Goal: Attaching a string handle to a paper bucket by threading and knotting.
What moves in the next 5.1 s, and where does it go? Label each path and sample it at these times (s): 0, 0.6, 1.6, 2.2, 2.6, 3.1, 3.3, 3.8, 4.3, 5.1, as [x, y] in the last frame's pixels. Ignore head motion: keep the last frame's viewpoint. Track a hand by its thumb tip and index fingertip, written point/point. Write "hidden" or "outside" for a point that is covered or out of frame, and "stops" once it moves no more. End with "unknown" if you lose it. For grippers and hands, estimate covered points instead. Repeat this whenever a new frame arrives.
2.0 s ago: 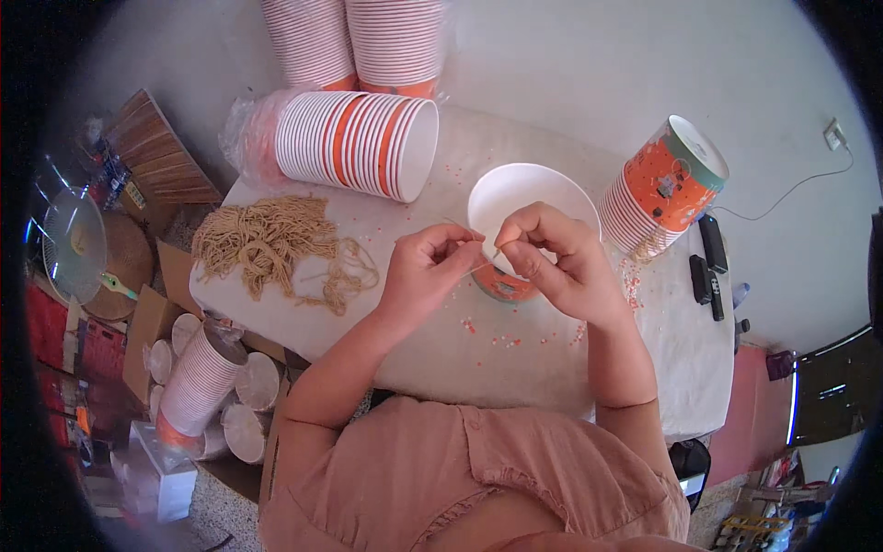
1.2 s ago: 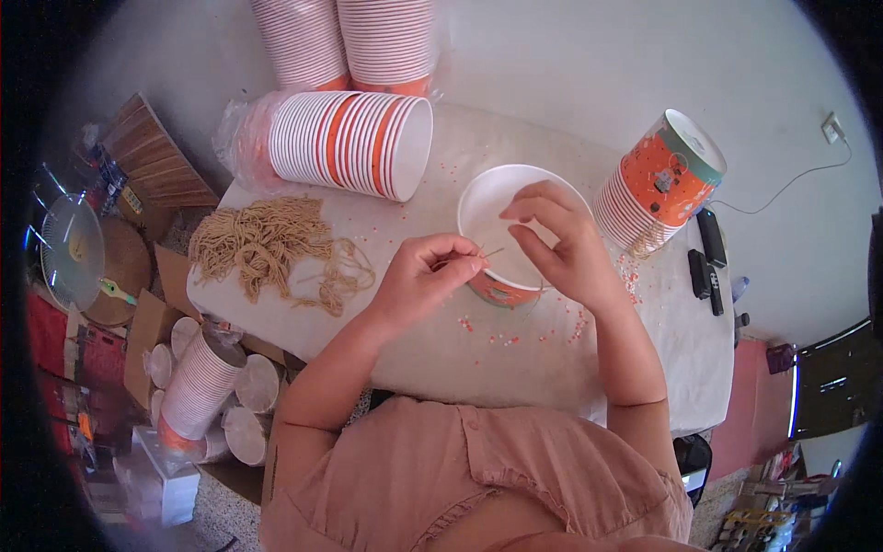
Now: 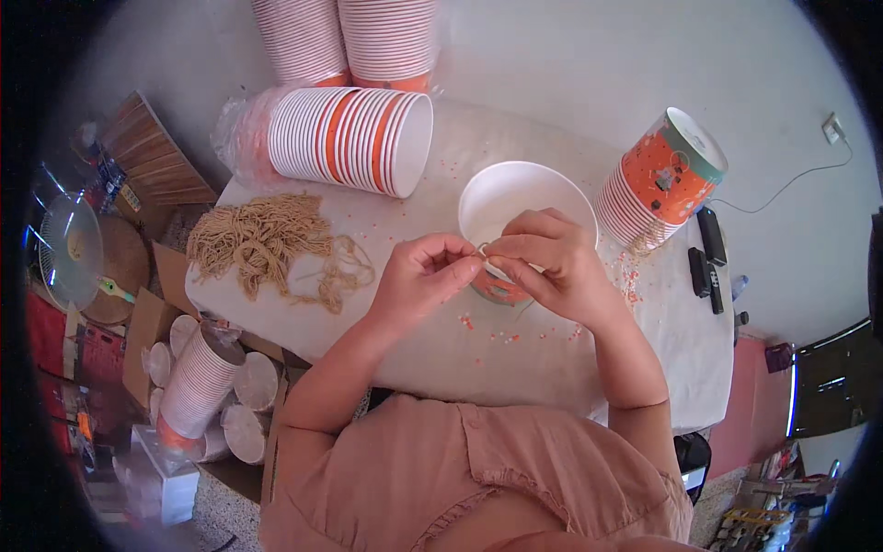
piece of tan string: [483, 251] [482, 259] [474, 259] [475, 260] [474, 263] [465, 259] [465, 260] [472, 264] stops
right hand: [503, 267]/[497, 252] [489, 260]/[485, 247] [489, 256]/[495, 264] [487, 252]/[499, 271] [487, 257]/[494, 265] [488, 282]/[478, 261] [489, 281]/[478, 262] [491, 278]/[484, 261] [492, 270]/[491, 262] [495, 266]/[494, 259]

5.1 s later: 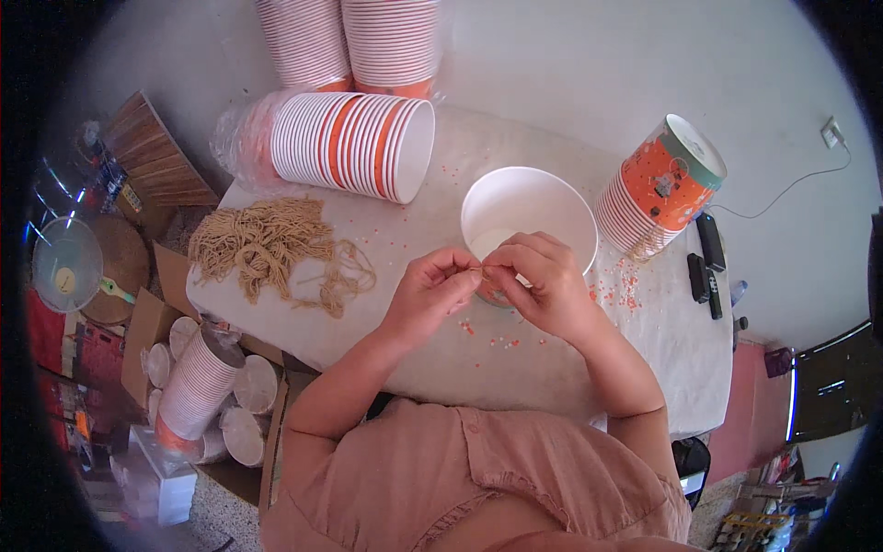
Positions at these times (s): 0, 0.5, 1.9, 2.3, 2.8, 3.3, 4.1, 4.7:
right hand: [496, 272]/[495, 264] [495, 273]/[494, 266] [508, 275]/[512, 262] [497, 285]/[502, 273] [499, 281]/[504, 270] [500, 278]/[507, 271] [520, 271]/[520, 267] [501, 284]/[505, 273]

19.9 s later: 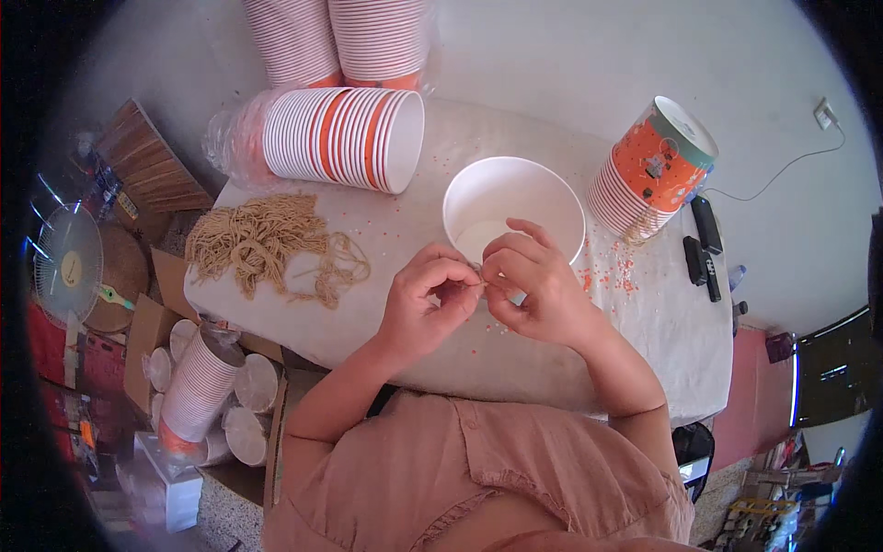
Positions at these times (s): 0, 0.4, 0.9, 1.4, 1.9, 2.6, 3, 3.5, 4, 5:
piece of tan string: [483, 282] [485, 291] [488, 283] [486, 280] [480, 276] [486, 290] [461, 268] [450, 271] [431, 262] [443, 247]
left hand: [473, 289]/[471, 283] [477, 299]/[475, 292] [478, 287]/[475, 285] [477, 287]/[473, 284] [473, 290]/[471, 283] [484, 323]/[483, 318] [421, 287]/[433, 282] [427, 279]/[426, 263] [383, 258]/[391, 253] [445, 241]/[445, 223]
right hand: [498, 292]/[493, 280] [499, 300]/[493, 288] [491, 297]/[490, 282] [496, 291]/[492, 280] [494, 287]/[493, 280] [495, 288]/[492, 278] [497, 272]/[496, 264] [499, 271]/[496, 258] [497, 269]/[493, 257] [509, 292]/[506, 278]

